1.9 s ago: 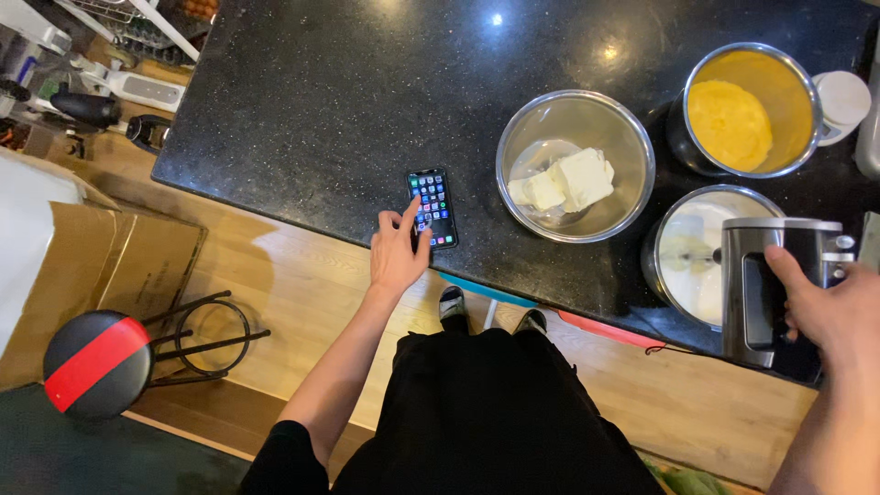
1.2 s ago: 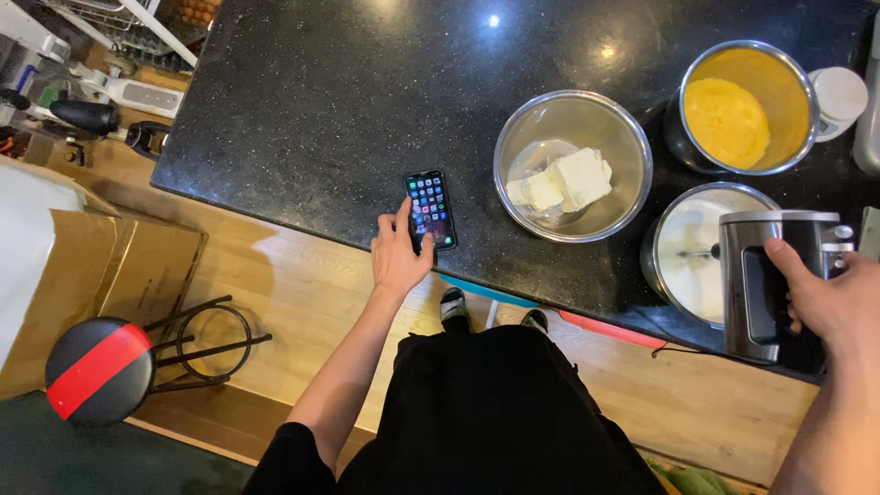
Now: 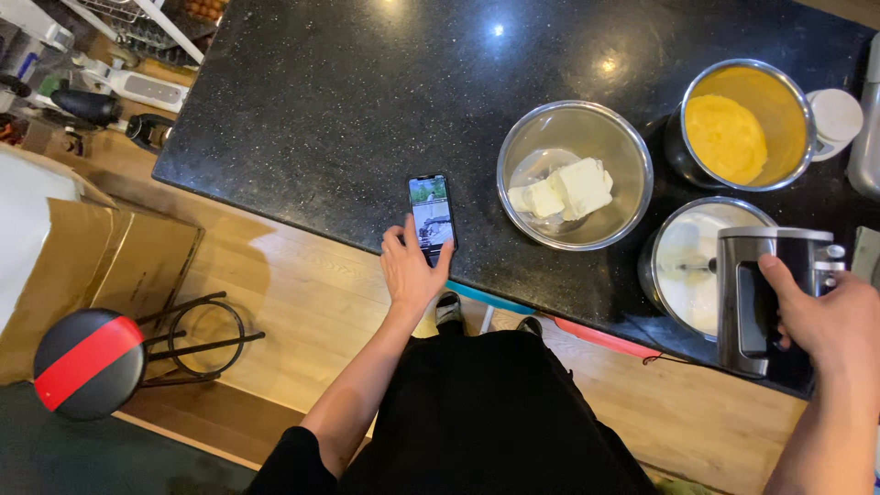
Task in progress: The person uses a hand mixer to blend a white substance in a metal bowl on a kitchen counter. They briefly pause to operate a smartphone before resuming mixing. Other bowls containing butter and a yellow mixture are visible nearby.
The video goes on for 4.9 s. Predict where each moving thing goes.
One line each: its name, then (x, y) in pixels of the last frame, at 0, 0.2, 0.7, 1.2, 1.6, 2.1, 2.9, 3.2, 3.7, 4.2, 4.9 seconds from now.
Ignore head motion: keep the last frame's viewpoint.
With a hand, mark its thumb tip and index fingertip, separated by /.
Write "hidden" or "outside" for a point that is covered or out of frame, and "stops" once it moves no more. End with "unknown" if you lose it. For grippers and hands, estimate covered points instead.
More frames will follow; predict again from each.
black smartphone: (432, 214) (432, 214) (432, 214) (432, 214) (432, 214) (411, 190) (410, 155) (414, 181) stops
black and silver hand mixer: (773, 296) (766, 293) (778, 294) (778, 296) (776, 301) (779, 307) (783, 283) (794, 290) (804, 290) stops
left hand: (449, 243)/(410, 216) (459, 254)/(441, 225) (442, 265)/(409, 238) (455, 253)/(412, 224) (454, 251)/(411, 222) (438, 220)/(386, 195) (439, 158)/(380, 140) (598, 271)/(589, 248) (666, 230)/(652, 254) (651, 259)/(641, 283) (669, 234)/(648, 252)
right hand: (764, 260)/(789, 306) (759, 253)/(787, 292) (774, 252)/(799, 293) (767, 258)/(793, 301) (764, 262)/(793, 304) (772, 271)/(800, 323) (783, 254)/(810, 292) (781, 261)/(820, 287) (794, 265)/(822, 282) (806, 267)/(833, 283) (805, 263)/(831, 281)

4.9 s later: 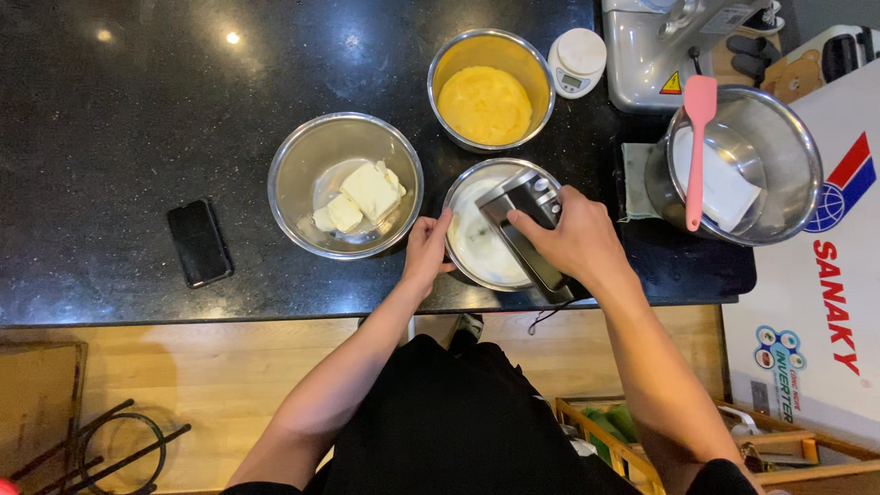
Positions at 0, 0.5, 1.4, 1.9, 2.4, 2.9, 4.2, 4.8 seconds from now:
left hand: (448, 211)/(445, 231) (438, 230)/(449, 256) (442, 197)/(445, 221) (437, 234)/(460, 259) (438, 218)/(458, 241) (430, 194)/(450, 221) (436, 207)/(450, 228) (440, 216)/(465, 245)

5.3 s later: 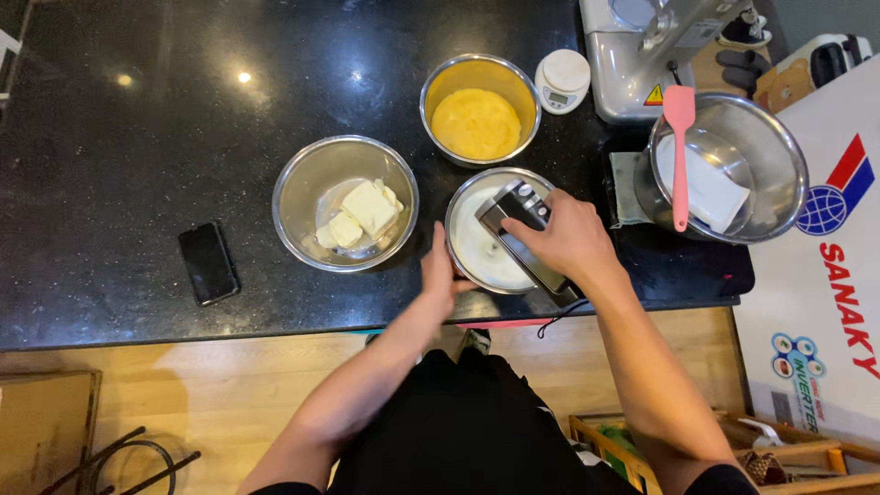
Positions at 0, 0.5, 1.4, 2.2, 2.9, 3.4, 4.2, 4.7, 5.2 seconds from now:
left hand: (443, 218)/(463, 243) (440, 203)/(451, 235) (427, 229)/(457, 259) (438, 251)/(467, 272) (433, 232)/(458, 260) (440, 206)/(446, 228) (448, 200)/(457, 226) (440, 253)/(466, 276) (444, 223)/(456, 248)

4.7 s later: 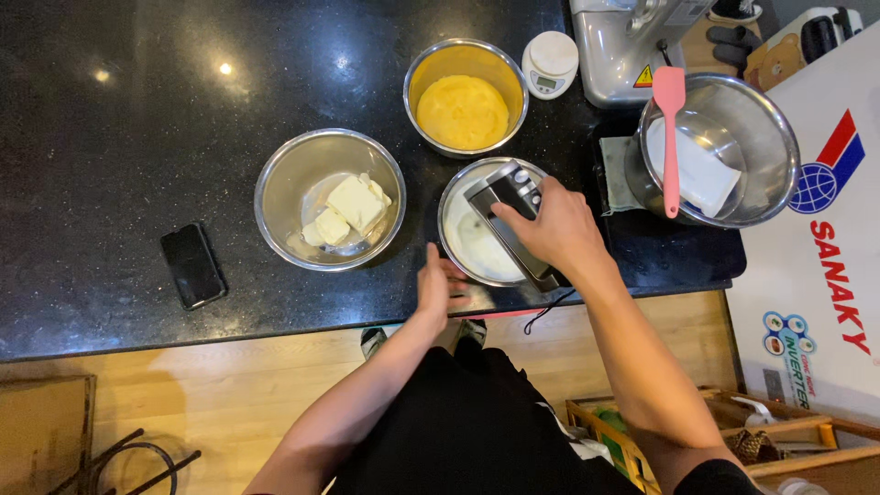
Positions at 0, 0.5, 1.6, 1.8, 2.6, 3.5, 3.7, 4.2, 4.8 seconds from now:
left hand: (430, 246)/(458, 268) (434, 214)/(447, 239) (425, 227)/(446, 246) (430, 196)/(442, 220) (425, 194)/(444, 220) (425, 205)/(445, 242) (439, 241)/(464, 266) (429, 193)/(449, 228) (428, 193)/(444, 219)

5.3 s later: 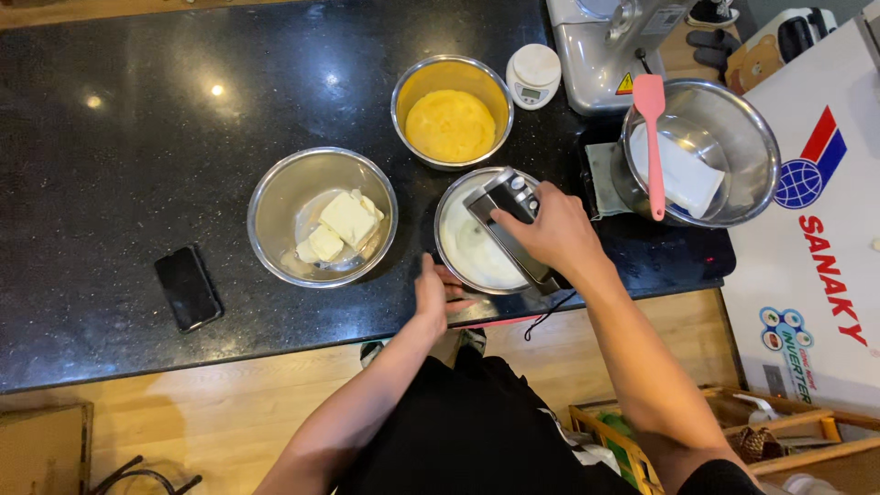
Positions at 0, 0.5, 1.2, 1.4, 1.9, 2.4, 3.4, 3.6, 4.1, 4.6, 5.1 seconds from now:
black and silver hand mixer: (514, 228) (519, 240) (518, 236) (514, 237) (521, 230) (525, 241) (519, 233) (521, 241) (516, 236) (525, 234) (524, 244)
left hand: (429, 255)/(455, 273) (427, 215)/(448, 241) (418, 213)/(443, 246) (439, 255)/(470, 282) (420, 216)/(448, 249) (414, 223)/(441, 240) (429, 202)/(446, 230) (434, 211)/(446, 237) (432, 223)/(446, 247) (433, 213)/(446, 237) (430, 215)/(445, 239)
right hand: (496, 214)/(532, 212) (497, 223)/(534, 220) (498, 221)/(537, 219) (494, 216)/(533, 217) (503, 215)/(541, 216) (506, 224)/(542, 220) (502, 218)/(538, 218) (501, 225)/(536, 222) (496, 221)/(536, 221) (508, 220)/(545, 219) (504, 229)/(541, 229)

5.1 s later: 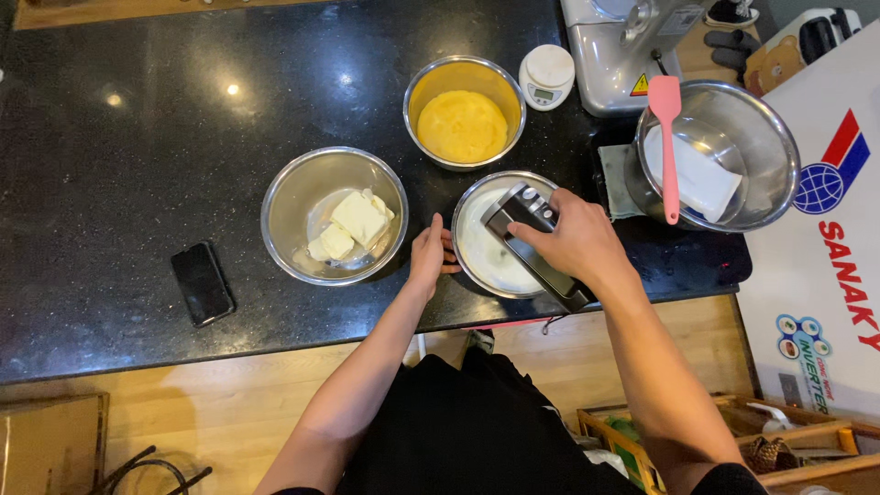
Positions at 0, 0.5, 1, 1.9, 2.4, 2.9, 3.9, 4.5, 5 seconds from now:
left hand: (438, 214)/(453, 238) (453, 199)/(451, 210) (441, 192)/(456, 219) (435, 224)/(453, 242) (443, 227)/(454, 244) (444, 222)/(454, 239) (444, 224)/(453, 239) (445, 216)/(453, 233) (444, 228)/(461, 254)
right hand: (513, 228)/(550, 228) (513, 214)/(550, 212) (517, 214)/(540, 174) (522, 222)/(542, 188) (511, 223)/(542, 193) (520, 212)/(543, 183) (508, 223)/(532, 193) (517, 220)/(543, 189) (514, 225)/(536, 194)

